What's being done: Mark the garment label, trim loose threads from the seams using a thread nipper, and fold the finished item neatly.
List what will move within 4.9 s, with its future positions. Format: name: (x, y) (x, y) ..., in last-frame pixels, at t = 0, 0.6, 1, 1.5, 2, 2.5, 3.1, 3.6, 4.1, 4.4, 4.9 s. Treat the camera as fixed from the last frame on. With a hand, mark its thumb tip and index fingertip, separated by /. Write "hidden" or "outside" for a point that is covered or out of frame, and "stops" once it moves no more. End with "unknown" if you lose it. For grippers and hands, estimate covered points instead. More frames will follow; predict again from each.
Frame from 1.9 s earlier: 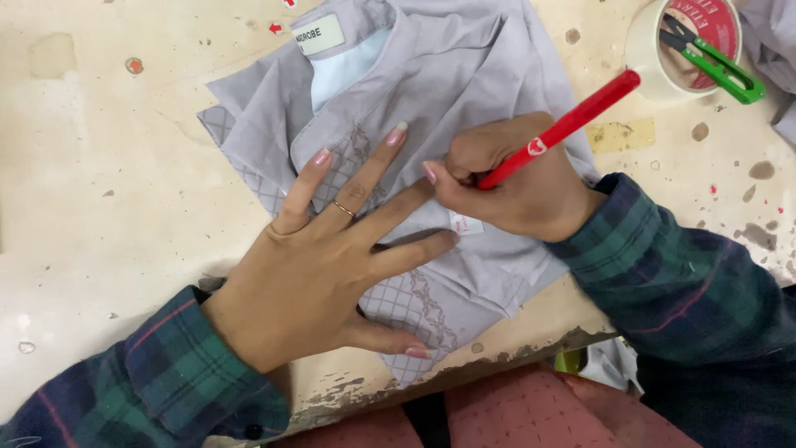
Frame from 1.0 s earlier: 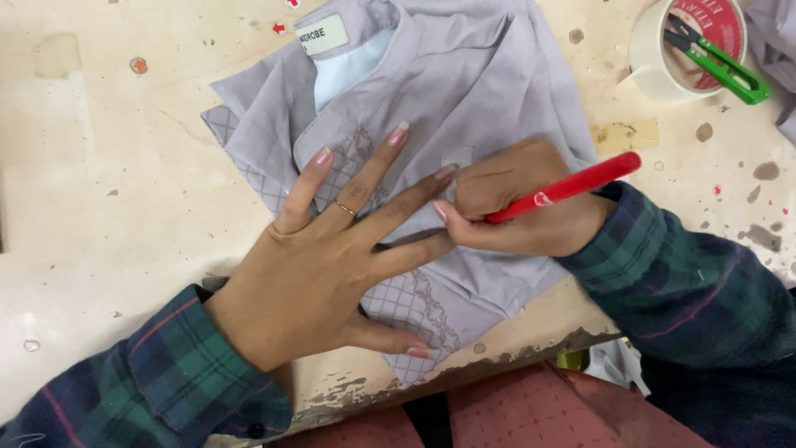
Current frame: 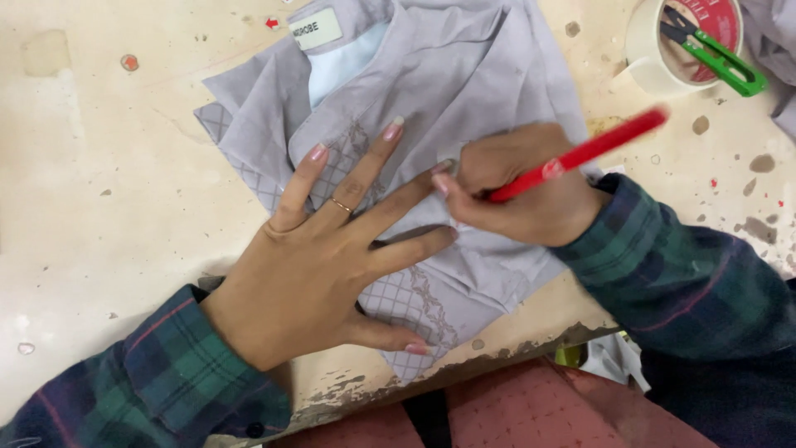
red pen: (573, 158) (581, 153) (579, 142) (714, 93) (674, 33) (762, 12) stops
lilac garment with pale blue lining: (414, 153) (414, 153) (414, 153) (414, 153) (414, 153) (414, 153) (394, 183) (429, 194) (421, 202) (404, 218) (414, 240)
white sticker label: (455, 192) (455, 192) (455, 192) (455, 192) (455, 192) (455, 192) (440, 175) outside (443, 109) (344, 238) (360, 232)
left hand: (427, 359)/(453, 227) (431, 363)/(458, 229) (431, 360)/(457, 227) (425, 361)/(461, 229) (432, 347)/(457, 226) (344, 222)/(374, 184) (244, 185)/(263, 181) (302, 232)/(316, 254) (311, 230)/(336, 217) (304, 232)/(331, 207) (314, 270)/(354, 190)
right hand: (435, 183)/(485, 208) (438, 178)/(499, 200) (438, 176)/(500, 202) (735, 79)/(625, 78) outside/(760, 27) (481, 159)/(477, 130) (436, 148)/(431, 131) outside unknown

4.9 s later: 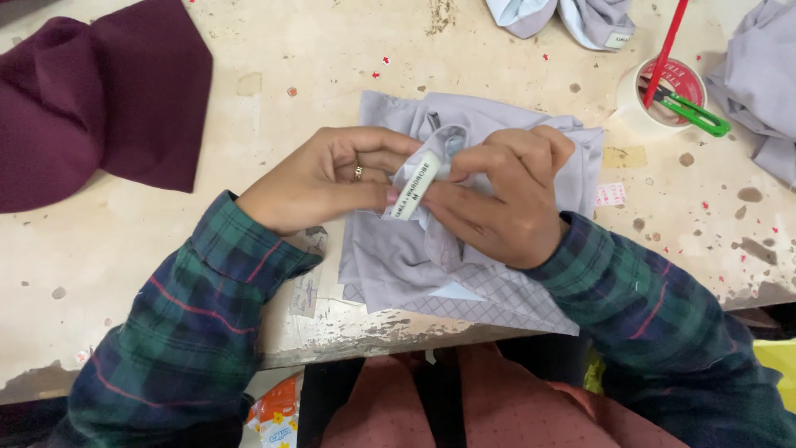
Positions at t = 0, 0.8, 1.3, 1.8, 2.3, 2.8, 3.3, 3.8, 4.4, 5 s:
lilac garment with pale blue lining: (460, 230) (461, 233) (462, 227) (464, 229) (465, 232) (465, 231) (464, 229) (470, 219) (438, 247) outside
white sticker label: (438, 168) (428, 172) (430, 180) (430, 189) (437, 212) (431, 191) (427, 192) (416, 180) (338, 210) hidden
left hand: (403, 201)/(432, 154) (403, 176)/(424, 133) (404, 175)/(419, 128) (409, 187)/(420, 110) (429, 208)/(444, 134) (428, 214)/(447, 115) (440, 204)/(427, 112) (433, 198)/(433, 124) (304, 72)/(318, 55) (296, 79)/(307, 75)
right hand: (418, 181)/(431, 197) (448, 193)/(412, 174) (479, 173)/(432, 175) (464, 170)/(436, 176) (448, 197)/(443, 201) (436, 189)/(452, 182) (433, 191)/(442, 189) (460, 155)/(442, 146) (454, 199)/(464, 178) (793, 160)/outside

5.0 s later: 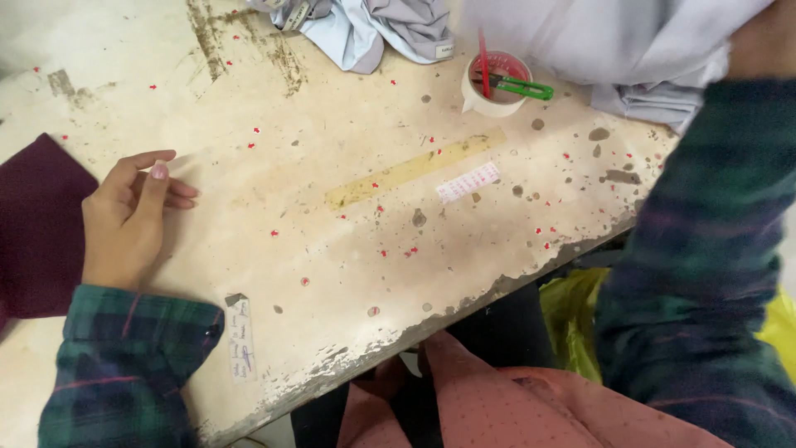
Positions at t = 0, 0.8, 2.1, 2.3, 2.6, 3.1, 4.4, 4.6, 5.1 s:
lilac garment with pale blue lining: (609, 35) (621, 48) (556, 52) stops
lilac garment with pale blue lining: hidden hidden outside outside outside (106, 94) (295, 173) (313, 192) (319, 193)
left hand: (160, 165)/(174, 158) (174, 173)/(183, 164) (204, 184)/(208, 167) (209, 190)/(212, 167) (193, 183)/(188, 157) (252, 214)/(240, 184) (133, 356)/(166, 318) (208, 363)/(241, 326) (195, 294)/(182, 342)
right hand: (598, 95)/(623, 53) outside unknown

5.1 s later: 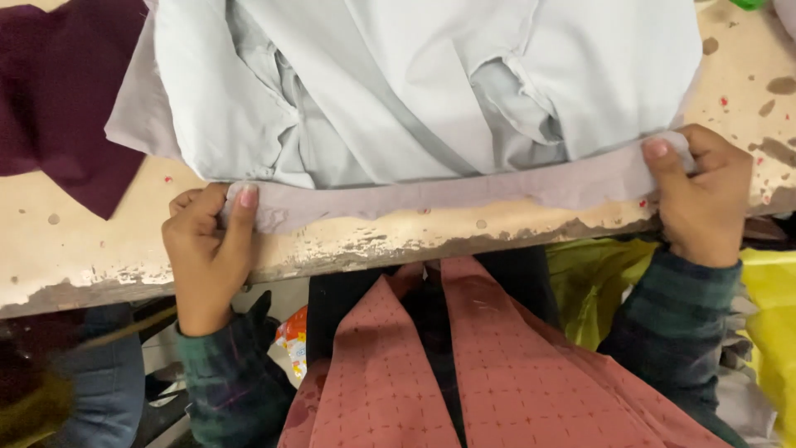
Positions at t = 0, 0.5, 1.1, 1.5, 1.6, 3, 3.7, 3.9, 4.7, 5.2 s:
lilac garment with pale blue lining: (410, 106) (407, 111) (408, 110) (416, 99) (419, 99) (389, 84) outside outside outside outside
green thread nipper: (748, 4) hidden hidden hidden hidden hidden (531, 60) (465, 128) (455, 112) (458, 114)
left hand: (250, 186)/(230, 232) (231, 183)/(215, 235) (230, 179)/(217, 232) (230, 171)/(213, 229) (258, 196)/(239, 201) (317, 174)/(317, 206) (414, 101)/(415, 132) (405, 90)/(423, 107) (402, 83)/(413, 88) (405, 87)/(415, 92)
right hand: (649, 131)/(654, 161) (670, 120)/(679, 172) (693, 115)/(690, 171) (700, 112)/(702, 173) (652, 154)/(641, 162) unknown

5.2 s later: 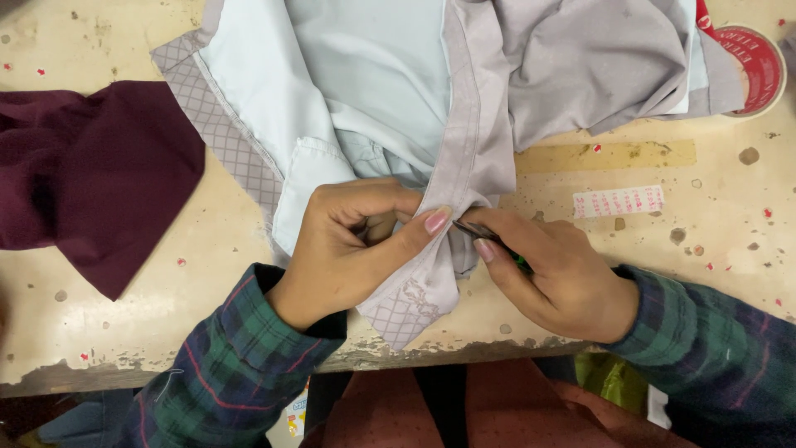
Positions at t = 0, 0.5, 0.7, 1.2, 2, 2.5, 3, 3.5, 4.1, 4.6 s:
green thread nipper: (494, 241) (496, 241) (496, 241) (507, 239) (497, 248) (497, 247) (497, 246) (495, 248) (505, 252) (508, 245)
left hand: (441, 216)/(450, 218) (445, 214)/(454, 226) (446, 213)/(455, 225) (449, 218)/(464, 222) (444, 218)/(451, 226) (444, 218)/(450, 230) (447, 218)/(451, 230) (449, 218)/(454, 238) (443, 213)/(452, 225) (446, 215)/(455, 232)
right hand: (487, 251)/(466, 224) (487, 249)/(469, 223) (489, 248)/(471, 223) (489, 245)/(478, 229) (490, 256)/(466, 229) (490, 256)/(467, 227) (488, 254)/(466, 228) (489, 255)/(467, 232) (492, 259)/(474, 240) (495, 248)/(481, 234)

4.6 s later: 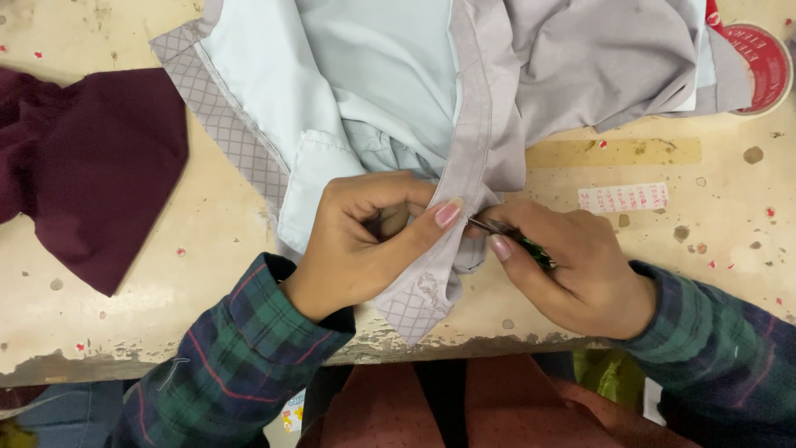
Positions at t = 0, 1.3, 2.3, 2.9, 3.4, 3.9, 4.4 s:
green thread nipper: (514, 239) (465, 284) (498, 247) (496, 246) (497, 247) (503, 246) (557, 222)
left hand: (455, 206)/(462, 225) (445, 201)/(454, 213) (445, 201)/(456, 211) (445, 200)/(453, 214) (449, 203)/(457, 213) (453, 203)/(458, 225) (463, 218)/(462, 241)
right hand: (500, 242)/(486, 228) (459, 290)/(429, 278) (488, 254)/(472, 244) (488, 257)/(473, 240) (487, 255)/(474, 239) (490, 251)/(471, 237) (534, 225)/(536, 210)

